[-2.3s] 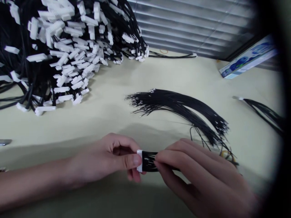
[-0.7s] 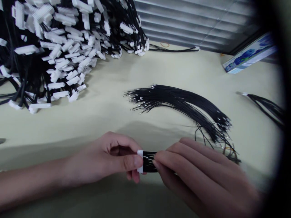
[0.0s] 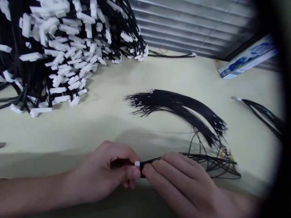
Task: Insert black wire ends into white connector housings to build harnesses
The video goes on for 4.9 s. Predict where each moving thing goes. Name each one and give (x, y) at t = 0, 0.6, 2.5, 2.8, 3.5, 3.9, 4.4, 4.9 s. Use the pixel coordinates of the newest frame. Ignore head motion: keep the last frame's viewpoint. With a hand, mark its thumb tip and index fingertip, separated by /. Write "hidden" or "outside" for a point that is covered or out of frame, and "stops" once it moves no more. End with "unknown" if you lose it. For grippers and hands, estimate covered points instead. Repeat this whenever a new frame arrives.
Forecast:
black wire harness with wide white connector: (143, 169) (164, 169) (146, 160) (146, 160) (154, 160) (161, 163) (163, 169) (149, 158)
left hand: (144, 169)/(134, 180) (149, 175)/(137, 182) (141, 159)/(139, 167) (144, 160)/(140, 167) (142, 158)/(139, 169) (145, 166)/(136, 170) (147, 175)/(138, 175) (141, 156)/(139, 165)
right hand: (159, 191)/(155, 192) (153, 121)/(145, 116) unknown

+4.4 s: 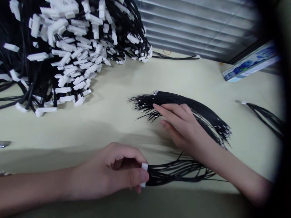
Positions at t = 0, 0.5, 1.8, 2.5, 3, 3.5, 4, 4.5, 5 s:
black wire harness with wide white connector: (169, 173) (155, 162) (152, 163) (148, 167) (149, 168) (147, 168) (171, 156) (164, 156) (155, 152)
single black wire: hidden hidden (159, 162) (153, 165) (153, 166) hidden hidden hidden hidden
left hand: (153, 179)/(143, 178) (147, 159)/(144, 168) (147, 160)/(143, 168) (148, 165)/(144, 171) (147, 165)/(144, 172) (149, 168)/(145, 173) (142, 150)/(137, 159) (146, 153)/(147, 142) (143, 153)/(145, 144)

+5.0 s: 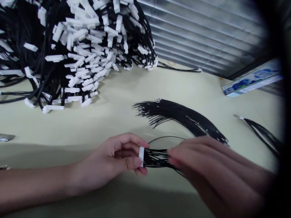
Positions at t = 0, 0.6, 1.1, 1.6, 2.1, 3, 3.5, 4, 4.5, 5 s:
black wire harness with wide white connector: (157, 158) (149, 157) (149, 159) (149, 159) (148, 160) (145, 164) (169, 166) (153, 161) (149, 160) (149, 161)
single black wire: (169, 156) (153, 156) (154, 160) (154, 160) (153, 160) hidden hidden hidden hidden hidden
left hand: (146, 159)/(147, 149) (146, 158)/(145, 149) (147, 161)/(145, 152) (145, 163)/(144, 153) (145, 163)/(143, 154) (146, 168)/(144, 159) (150, 171)/(150, 161) (148, 164)/(146, 154) stops
right hand: (182, 160)/(169, 156) (167, 164)/(154, 161) (160, 159)/(158, 166) (161, 160)/(160, 168) (160, 164)/(155, 168) (158, 178)/(150, 181) (159, 127)/(154, 128) (178, 163)/(163, 160) (167, 166)/(155, 165) (167, 170)/(156, 171)

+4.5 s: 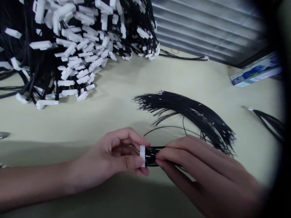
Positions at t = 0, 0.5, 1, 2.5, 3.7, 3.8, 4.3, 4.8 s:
black wire harness with wide white connector: (151, 156) (151, 157) (148, 161) (153, 160) (149, 163) (154, 170) (166, 173) (153, 162)
single black wire: (169, 127) (169, 127) (169, 127) (169, 127) (169, 127) (169, 127) (149, 137) (159, 163)
left hand: (147, 160)/(146, 149) (148, 161)/(147, 150) (147, 168)/(145, 156) (147, 164)/(147, 152) (149, 166)/(147, 154) (153, 175)/(151, 161) (154, 182)/(151, 169) (145, 164)/(148, 151)
right hand: (170, 162)/(157, 161) (170, 166)/(158, 167) (163, 166)/(150, 170) (175, 168)/(159, 164) (164, 173)/(155, 176) (162, 163)/(165, 173) (156, 140)/(151, 139) (170, 167)/(161, 171)

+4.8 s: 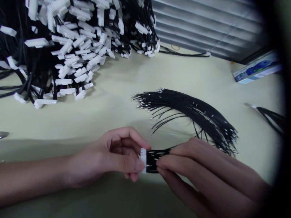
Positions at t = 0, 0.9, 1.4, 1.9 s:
black wire harness with wide white connector: (152, 161) (153, 162) (160, 157) (165, 158)
left hand: (144, 163)/(147, 150) (145, 167)/(149, 153) (144, 168)/(146, 153) (146, 169)/(142, 154)
right hand: (170, 167)/(161, 171) (176, 177)/(163, 179) (165, 185)/(157, 175) (161, 190)/(156, 182)

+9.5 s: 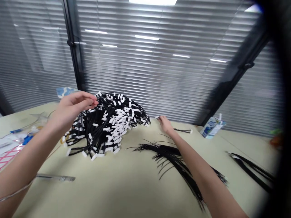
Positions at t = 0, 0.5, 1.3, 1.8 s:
thin black harness with small white connectors: (175, 130) (187, 151) outside (183, 198)
left hand: (96, 100)/(96, 100) (127, 128)/(129, 123) (156, 205)/(143, 209) (160, 193)/(149, 202)
right hand: (159, 119)/(160, 116) (179, 144)/(170, 141) (177, 188)/(172, 189) (174, 164)/(170, 161)

